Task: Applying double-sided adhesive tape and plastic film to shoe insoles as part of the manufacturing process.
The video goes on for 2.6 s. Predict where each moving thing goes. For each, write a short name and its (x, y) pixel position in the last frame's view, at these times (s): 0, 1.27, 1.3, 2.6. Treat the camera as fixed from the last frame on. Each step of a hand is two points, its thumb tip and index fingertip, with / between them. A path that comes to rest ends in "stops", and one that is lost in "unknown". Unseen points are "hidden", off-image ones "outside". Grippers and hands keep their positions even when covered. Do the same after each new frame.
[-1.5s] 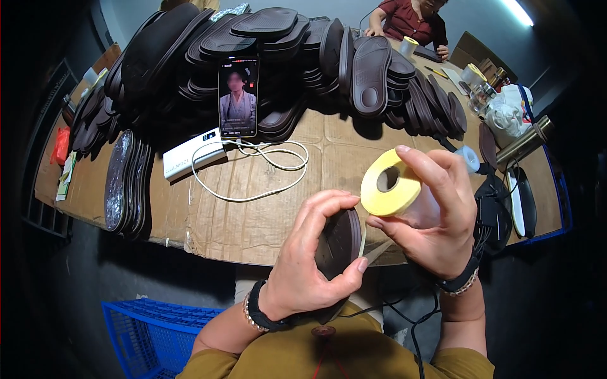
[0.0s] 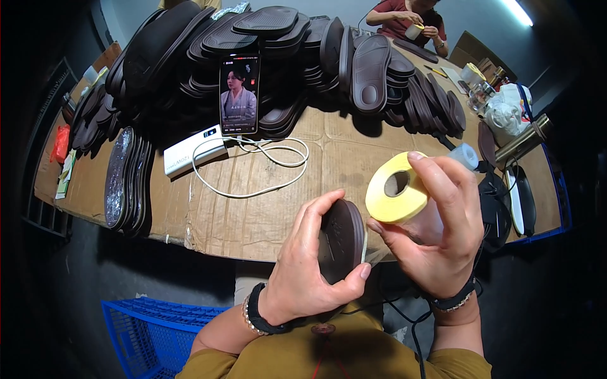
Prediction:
stack of dark brown insoles: (341, 246) (366, 207) (366, 209) (365, 224)
yellow double-sided tape roll: (398, 189) (446, 178) (445, 182) (438, 161)
left hand: (360, 268)/(337, 194) (372, 238)/(395, 152) (375, 238)/(396, 154) (376, 247)/(387, 173)
right hand: (386, 218)/(414, 156) (402, 217)/(469, 135) (402, 218)/(469, 133) (396, 210)/(469, 108)

